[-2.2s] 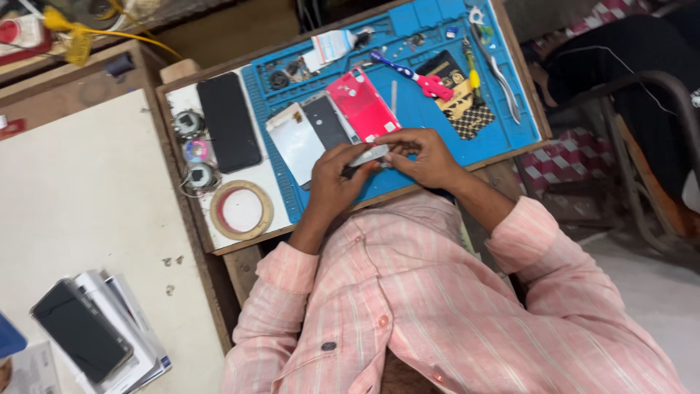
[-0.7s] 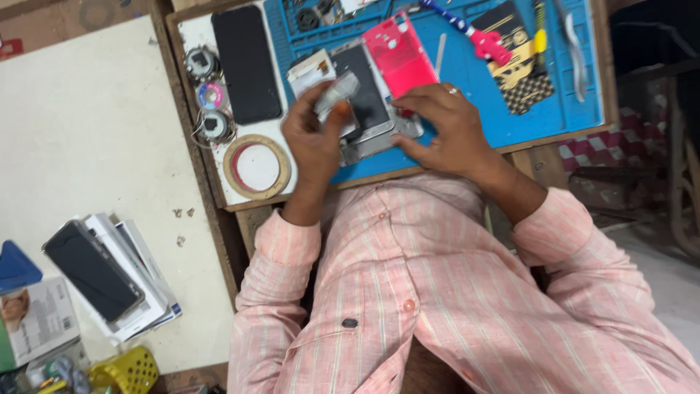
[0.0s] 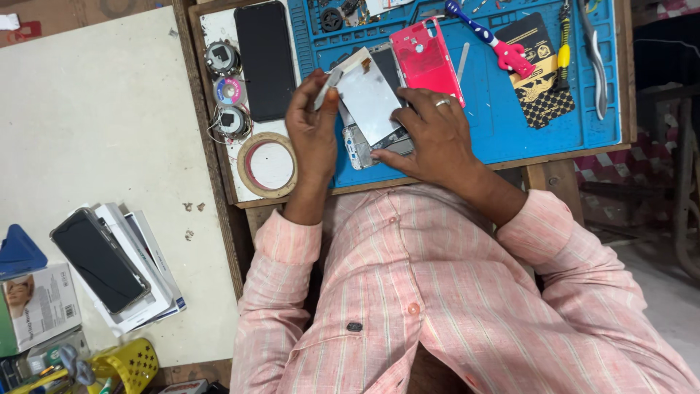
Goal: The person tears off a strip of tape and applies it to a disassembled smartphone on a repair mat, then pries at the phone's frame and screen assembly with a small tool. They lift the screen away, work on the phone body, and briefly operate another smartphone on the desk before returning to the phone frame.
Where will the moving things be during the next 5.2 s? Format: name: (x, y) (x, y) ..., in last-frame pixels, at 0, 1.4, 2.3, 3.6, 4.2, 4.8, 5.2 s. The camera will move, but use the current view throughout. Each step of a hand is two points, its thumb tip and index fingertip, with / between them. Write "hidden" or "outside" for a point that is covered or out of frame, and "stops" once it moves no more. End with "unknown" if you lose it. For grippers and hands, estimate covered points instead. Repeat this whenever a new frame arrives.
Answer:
grey and white phone frame: (377, 149) (397, 141) (381, 109) (376, 125) (386, 128) (351, 129) (347, 125)
small flat silver pry blade: (327, 89) (372, 153) (356, 115) (343, 142) stops
silver-backed LCD panel: (367, 96) (421, 65) (428, 63) (459, 46) (459, 46) (459, 46) (447, 46)
dark phone screen assembly: (387, 72) (408, 103) (402, 89) (428, 73) stops
pink and blue toothbrush: (494, 42) (494, 42) (494, 42) (494, 42) (494, 42) (494, 42) (450, 54)
left hand: (332, 91)/(325, 77) (381, 171)/(371, 135) (363, 151)/(355, 114) (355, 128)/(346, 116) (365, 134)/(355, 127) (345, 134)/(329, 112) (341, 125)/(322, 101)
right hand: (375, 155)/(394, 114) (399, 143)/(406, 93) (404, 127)/(412, 112) (398, 132)/(404, 117) (397, 130)/(410, 119) (401, 135)/(405, 114) (455, 95)/(481, 36)

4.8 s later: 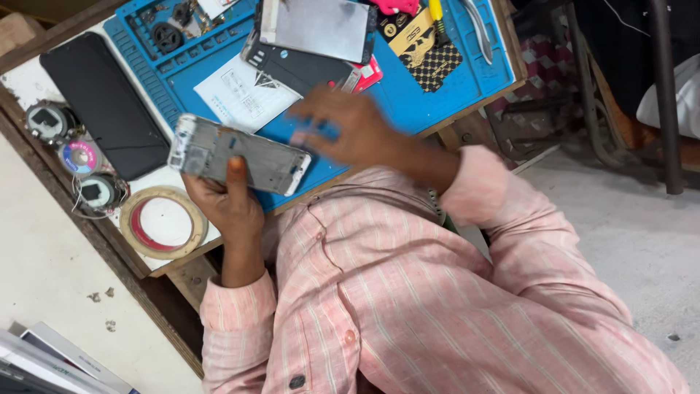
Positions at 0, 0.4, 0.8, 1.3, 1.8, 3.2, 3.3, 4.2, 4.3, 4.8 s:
grey and white phone frame: (241, 154) (235, 151) (240, 150) (287, 171) (326, 148) (298, 133) (296, 137) (288, 119) (269, 117) (260, 117)
silver-backed LCD panel: (317, 27) (308, 34) (256, 114) (269, 85) stops
dark phone screen assembly: (297, 68) (297, 68) (292, 143) (284, 105) stops
red phone back cover: (366, 72) (366, 72) (246, 75) (264, 105) stops
pink and blue toothbrush: (392, 4) (337, 35) (269, 73) (277, 42) stops
white printed paper slip: (243, 94) (243, 94) (245, 67) (214, 89) stops
small thin metal tool: hidden hidden hidden hidden hidden outside outside (359, 12) (346, 27) (328, 80)
left hand: (237, 161)/(212, 142) (229, 154)/(199, 131) (235, 152)/(209, 132) (288, 161)/(274, 136) (326, 143)/(318, 115) (294, 116)/(288, 88) (291, 118)/(288, 92) (282, 94)/(280, 73) (258, 95)/(257, 72) (258, 112)/(250, 94)
right hand: (297, 144)/(294, 119) (341, 79)/(345, 8) (306, 136)/(278, 87) outside unknown

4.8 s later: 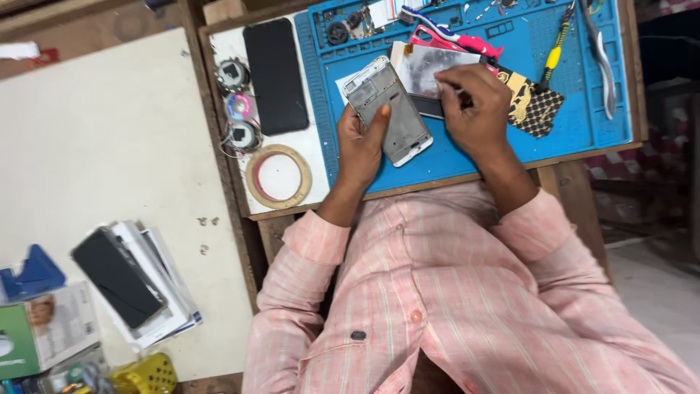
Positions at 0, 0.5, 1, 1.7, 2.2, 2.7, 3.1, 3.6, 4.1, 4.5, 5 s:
grey and white phone frame: (388, 112) (389, 128) (382, 130) stops
small thin metal tool: (459, 94) (454, 101) (414, 116) (409, 127) (411, 130) (401, 123) (400, 123) (402, 115) (402, 112) (402, 111) (401, 101)
left hand: (387, 107)/(384, 92) (400, 119)/(393, 104) (382, 120)/(373, 98) (377, 121)/(370, 101) (375, 117)/(373, 97) (375, 116)/(373, 96) (378, 117)/(371, 99) (379, 115)/(371, 99) (380, 112)/(374, 97) stops
right hand: (443, 84)/(440, 76) (434, 95)/(438, 89) (413, 122)/(410, 112) (406, 130)/(406, 124) (403, 130)/(405, 123) (403, 128)/(405, 122) (409, 131)/(403, 124) (405, 125)/(402, 118) (406, 123)/(401, 116) (405, 122)/(400, 115) (405, 109)/(401, 106)

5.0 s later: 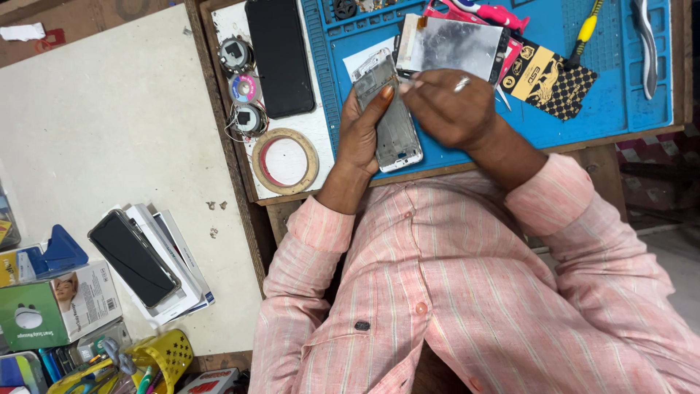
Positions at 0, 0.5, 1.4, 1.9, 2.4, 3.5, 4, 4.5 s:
grey and white phone frame: (387, 112) (381, 114) (381, 115) (383, 116) (388, 123) (392, 124) (395, 120) (399, 121)
small thin metal tool: (407, 81) (406, 95) (403, 103) (401, 103) (410, 111) (418, 108) (443, 95) (435, 103)
left hand: (384, 90)/(384, 74) (380, 96)/(379, 76) (381, 97)/(378, 77) (384, 97)/(375, 82) (389, 104)/(395, 83) (397, 107)/(397, 87) (399, 106)/(390, 86) (401, 114)/(390, 94)
right hand: (412, 89)/(407, 86) (415, 100)/(418, 93) (410, 109)/(411, 100) (415, 109)/(402, 102) (409, 111)/(403, 113) (424, 105)/(421, 112) (446, 95)/(449, 91) (444, 104)/(440, 105)

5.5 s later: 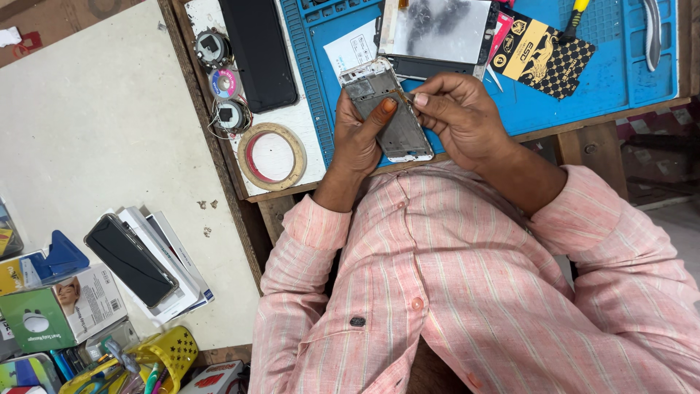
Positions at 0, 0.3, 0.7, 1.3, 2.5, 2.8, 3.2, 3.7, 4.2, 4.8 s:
grey and white phone frame: (386, 111) (386, 110) (388, 111) (389, 110) (387, 108) (387, 109) (388, 109) (388, 106) (391, 93) (387, 94)
left hand: (391, 103)/(379, 82) (392, 101)/(379, 81) (398, 101)/(382, 82) (400, 100)/(384, 83) (401, 98)/(381, 79) (402, 98)/(383, 79) (402, 98)/(384, 81) (395, 92)/(380, 75) (398, 90)/(383, 67) (398, 90)/(384, 67)
right hand: (424, 97)/(419, 96) (423, 99)/(422, 93) (427, 98)/(429, 90) (428, 97)/(430, 93) (423, 97)/(426, 96) (423, 98)/(426, 97) (430, 93)/(429, 89) (414, 89)/(415, 76) (405, 73)/(410, 66) (408, 70)/(414, 68)

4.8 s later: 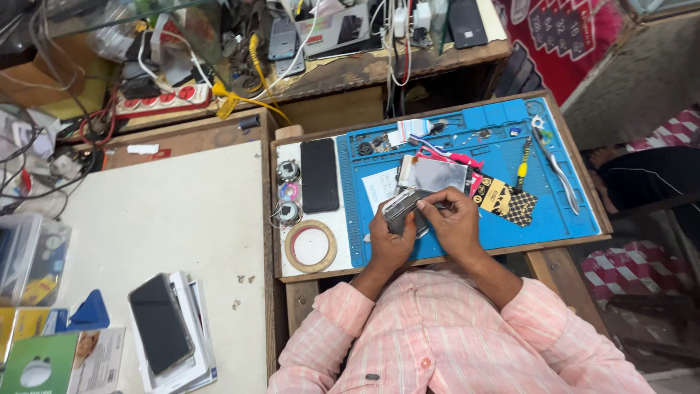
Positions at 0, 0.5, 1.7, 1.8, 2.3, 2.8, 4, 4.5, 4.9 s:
left hand: (412, 213)/(403, 197) (413, 213)/(404, 199) (411, 216)/(400, 204) (412, 218)/(402, 206) (416, 219)/(408, 206) (418, 222)/(409, 206) (418, 220)/(408, 208) (419, 223)/(411, 207) (421, 224)/(414, 208)
right hand: (419, 202)/(423, 201) (424, 204)/(428, 204) (429, 201)/(427, 203) (432, 201)/(427, 203) (428, 210)/(429, 204) (428, 211)/(432, 209) (425, 210)/(429, 204) (428, 214)/(435, 210) (431, 215)/(437, 212)

